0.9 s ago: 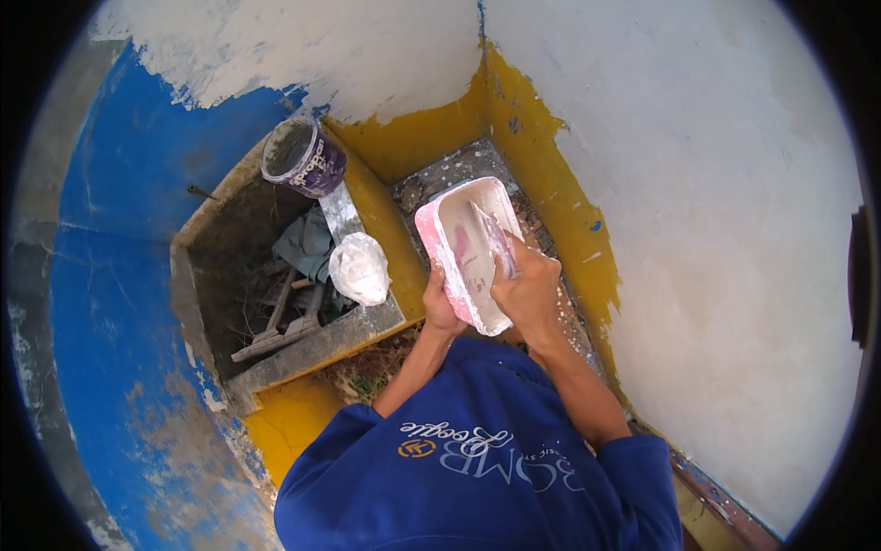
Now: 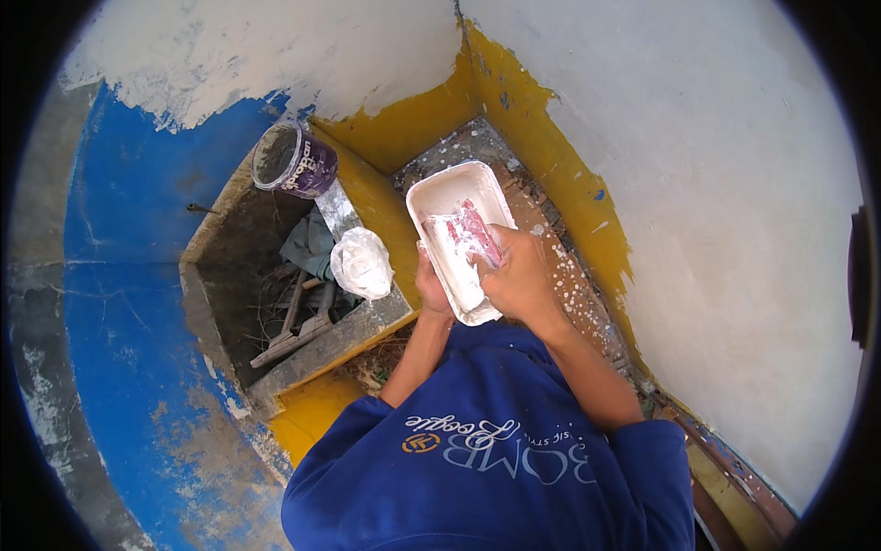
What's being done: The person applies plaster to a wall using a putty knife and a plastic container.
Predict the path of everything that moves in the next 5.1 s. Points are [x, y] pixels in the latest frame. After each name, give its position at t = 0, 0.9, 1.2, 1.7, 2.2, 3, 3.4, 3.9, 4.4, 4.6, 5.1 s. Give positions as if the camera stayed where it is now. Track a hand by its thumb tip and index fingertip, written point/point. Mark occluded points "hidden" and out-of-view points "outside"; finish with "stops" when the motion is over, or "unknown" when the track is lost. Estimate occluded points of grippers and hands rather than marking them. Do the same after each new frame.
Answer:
pink plastic container: [460, 237] [570, 217] [556, 217] [548, 221] [545, 225] [531, 238] [542, 246] [576, 249] [560, 264] [555, 262] [538, 260]
red putty knife: [464, 242] [618, 227] [597, 225] [588, 216] [588, 222] hidden hidden hidden hidden hidden hidden
left hand: [416, 243]/[449, 217] [537, 204]/[576, 204] [528, 209]/[559, 201] [518, 217]/[545, 205] [523, 217]/[548, 212] [499, 225]/[532, 220] [515, 231]/[547, 228] [548, 236]/[580, 237] [530, 256]/[566, 250] [527, 251]/[562, 246] [519, 252]/[548, 245]
right hand: [478, 255]/[476, 238] [618, 246]/[625, 240] [601, 244]/[607, 230] [590, 233]/[593, 218] [591, 238]/[591, 224] unknown

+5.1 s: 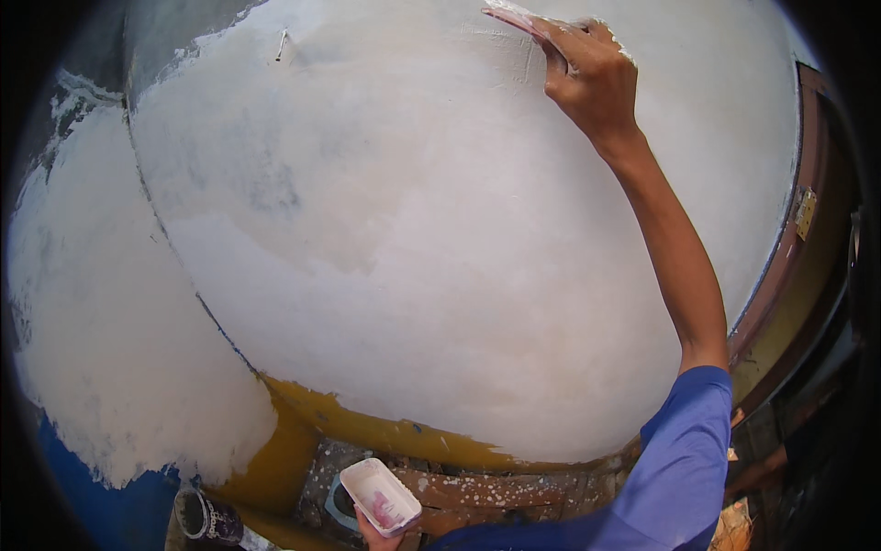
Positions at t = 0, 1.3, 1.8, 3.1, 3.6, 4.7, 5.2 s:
pink plastic container: [380, 496] [387, 502] hidden [406, 494] stops
red putty knife: [530, 22] [467, 164] [431, 171] outside outside outside outside
left hand: [362, 500]/[379, 484] [367, 519]/[381, 502] unknown
right hand: [556, 58]/[532, 31] [503, 185]/[480, 167] [476, 165]/[444, 159] outside [508, 32]/[479, 8] outside outside

